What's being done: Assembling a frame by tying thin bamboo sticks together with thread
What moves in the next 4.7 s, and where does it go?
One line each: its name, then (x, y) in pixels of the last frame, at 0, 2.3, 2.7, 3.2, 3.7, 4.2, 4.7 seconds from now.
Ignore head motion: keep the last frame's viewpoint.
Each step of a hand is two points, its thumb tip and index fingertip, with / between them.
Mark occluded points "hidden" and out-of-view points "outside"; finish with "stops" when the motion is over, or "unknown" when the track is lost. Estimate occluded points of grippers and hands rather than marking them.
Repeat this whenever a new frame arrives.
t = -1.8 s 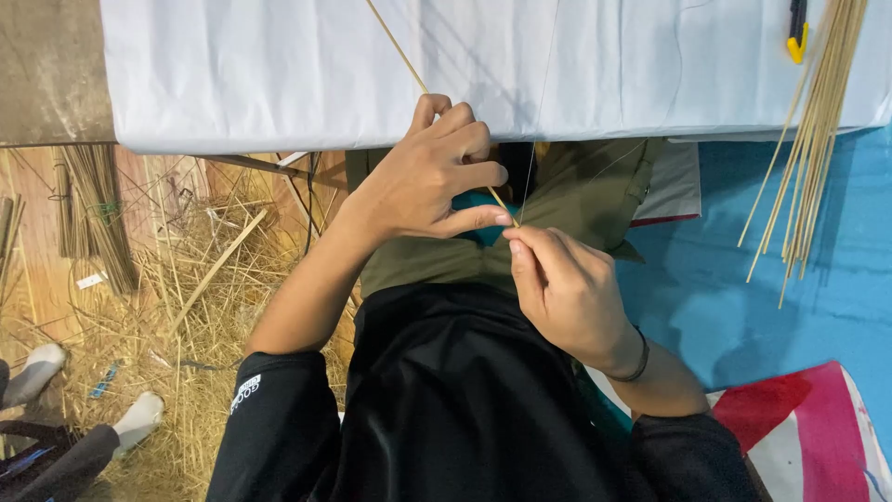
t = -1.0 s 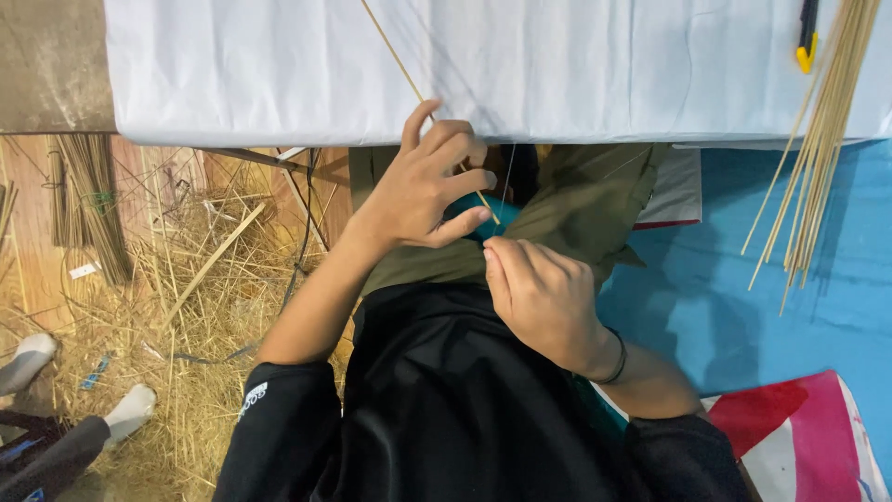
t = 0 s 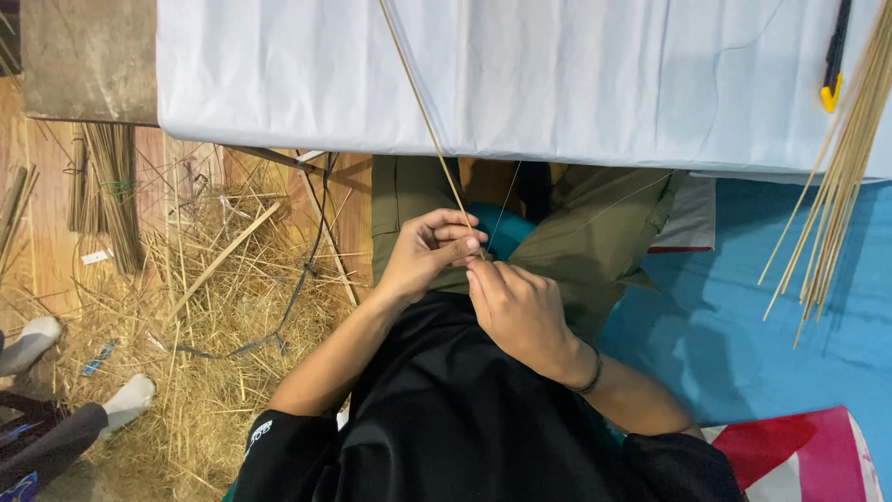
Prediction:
thin bamboo stick cross frame: (422, 109) (429, 50) (432, 77) outside (448, 2) (418, 50) (444, 67)
thin gray thread: (507, 195) (492, 212) (507, 228) (502, 209) (499, 225) (495, 242) (502, 224)
left hand: (480, 241)/(478, 222) (463, 259)/(473, 235) (466, 269)/(475, 239) (481, 252)/(483, 203) (500, 231)/(503, 182) (476, 188)/(472, 147) (494, 188)/(487, 139)
right hand: (469, 272)/(474, 273) outside (718, 239)/(735, 249) (680, 227)/(712, 184) (636, 146)/(599, 173) (594, 401)/(614, 414) (512, 225)/(504, 178)

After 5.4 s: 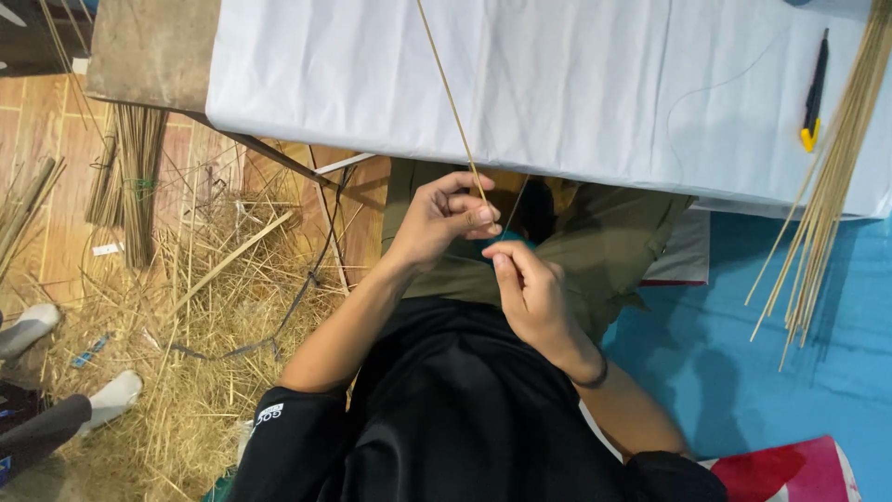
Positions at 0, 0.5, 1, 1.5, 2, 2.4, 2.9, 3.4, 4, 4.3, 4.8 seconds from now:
thin bamboo stick cross frame: (452, 100) (456, 124) (458, 128) (459, 129) (459, 127) (457, 127) (455, 128) (458, 129) (470, 126) (472, 111) (469, 103)
thin gray thread: (516, 204) (520, 203) (521, 203) (522, 204) (522, 203) (519, 202) (517, 203) (523, 195) (533, 203) stops
left hand: (493, 211)/(491, 183) (491, 219)/(490, 194) (495, 220)/(492, 195) (495, 221)/(492, 196) (497, 222)/(493, 196) (497, 221)/(493, 198) (493, 224)/(491, 201) (478, 240)/(479, 212) (501, 226)/(501, 198) stops
right hand: (503, 253)/(484, 255) (503, 262)/(481, 263) (503, 261)/(482, 263) (502, 261)/(481, 263) (502, 260)/(479, 263) (492, 260)/(473, 262) (491, 265)/(477, 265) (508, 237)/(503, 237) (502, 275)/(489, 271) (508, 273)/(496, 268) (510, 270)/(499, 267)

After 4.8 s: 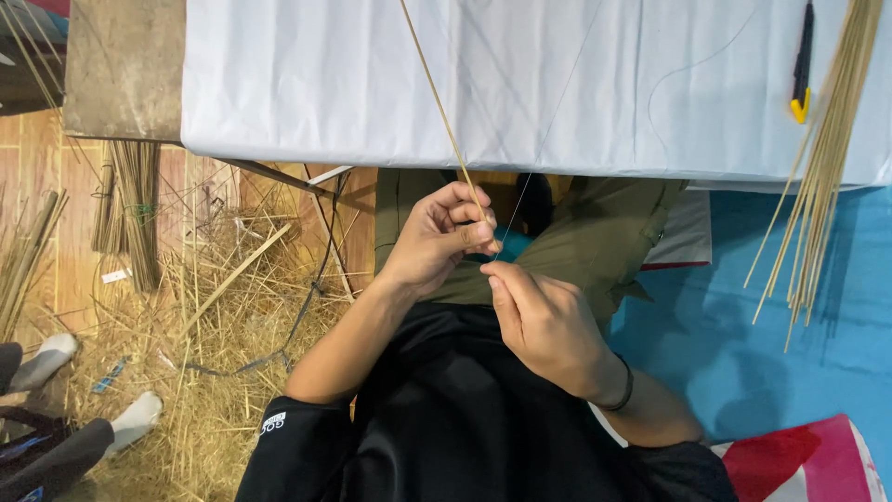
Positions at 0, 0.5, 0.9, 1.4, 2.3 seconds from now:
thin bamboo stick cross frame: (440, 109) (446, 126) (447, 130) (429, 142) (421, 113)
thin gray thread: (517, 206) (517, 203) (512, 202) (492, 198) (454, 236)
left hand: (490, 228)/(488, 202) (491, 229)/(488, 205) (489, 237)/(466, 182) (470, 278)/(466, 234) (452, 266)/(440, 210)
right hand: (493, 277)/(483, 274) (484, 276)/(477, 273) (470, 277)/(468, 273) (469, 252)/(489, 259) (457, 207)/(464, 214)

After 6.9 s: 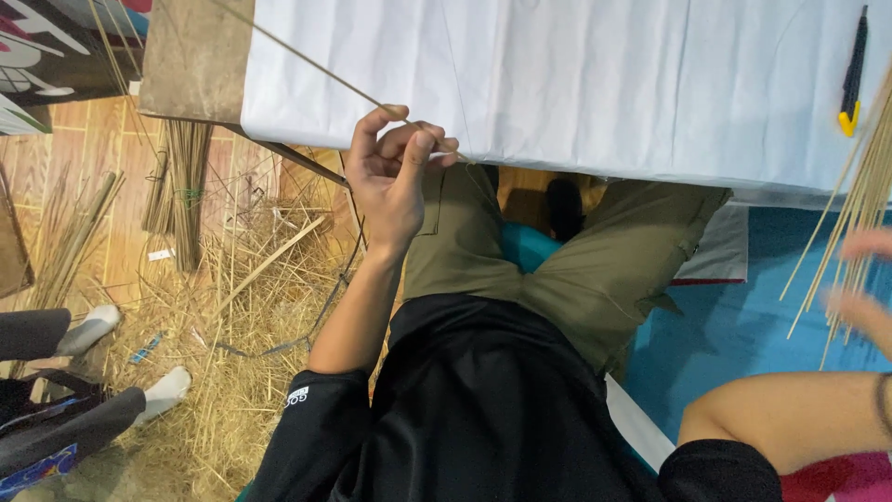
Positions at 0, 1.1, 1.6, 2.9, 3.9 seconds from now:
thin bamboo stick cross frame: (314, 64) (244, 169) (255, 183) (258, 197) (254, 194)
thin gray thread: (477, 184) (515, 204) (423, 103) (420, 110) (408, 112)
left hand: (424, 135)/(406, 110) (508, 191)/(484, 182) (509, 195)/(482, 186) (503, 196)/(479, 190) (498, 207)/(473, 202)
right hand: (840, 245)/(840, 249) (532, 176)/(524, 193) (541, 202)/(509, 170) (507, 208)/(504, 229) (508, 202)/(495, 216)

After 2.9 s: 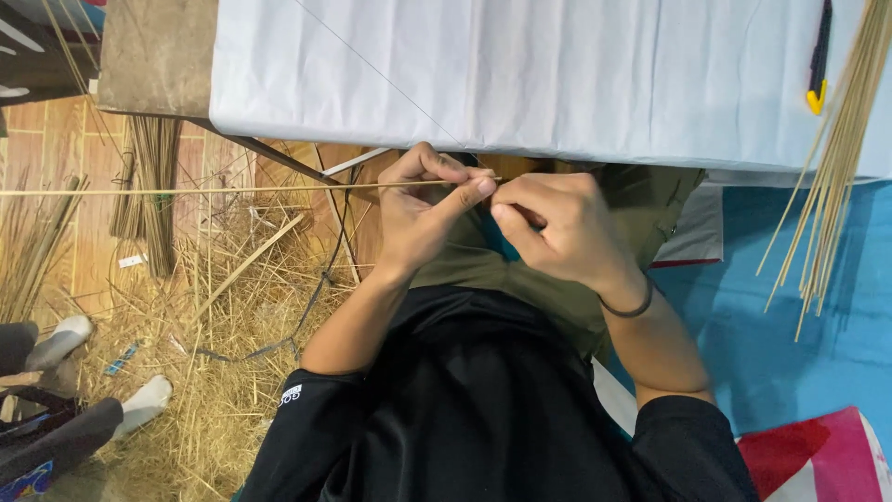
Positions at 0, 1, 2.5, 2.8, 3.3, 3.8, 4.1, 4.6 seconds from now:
thin bamboo stick cross frame: (237, 190) (233, 187) (239, 211) (237, 226) (237, 250) (237, 241) stops
thin gray thread: (404, 95) (391, 98) (381, 111) (387, 115) (500, 217) (507, 190) (387, 117) (387, 120)
left hand: (492, 182)/(468, 177) (487, 193)/(462, 189) (487, 192)/(460, 195) (484, 189)/(454, 193) (488, 186)/(455, 196) (492, 183)/(462, 191) stops
right hand: (497, 194)/(494, 216) (497, 188)/(484, 203) (514, 195)/(491, 193) (503, 211)/(485, 209) (521, 227)/(486, 239) (520, 213)/(514, 211) (514, 184)/(521, 156) (497, 181)/(508, 153)

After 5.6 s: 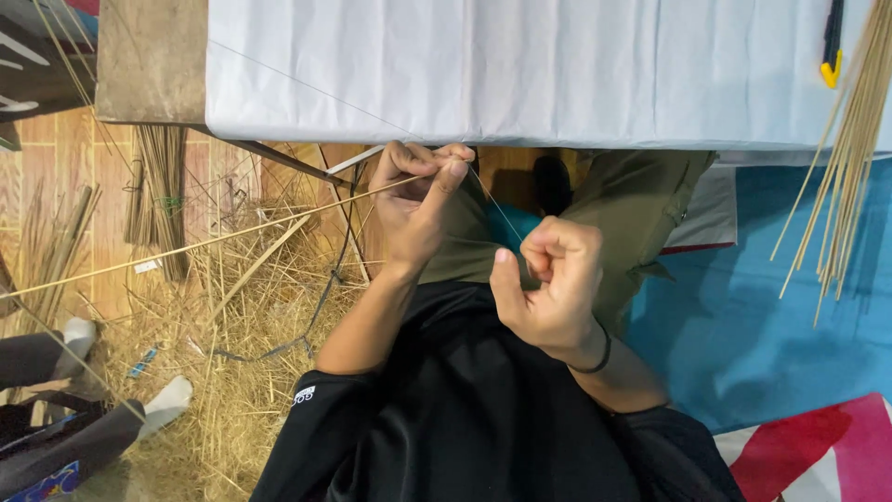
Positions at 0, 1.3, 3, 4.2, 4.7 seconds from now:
thin bamboo stick cross frame: (223, 237) (420, 97) (410, 38) (404, 18) (404, 17)
thin gray thread: (499, 209) (486, 247) (416, 226) hidden hidden
left hand: (462, 163)/(432, 174) (448, 236)/(439, 196) outside outside outside
right hand: (507, 240)/(531, 232) (523, 255)/(530, 261) outside unknown

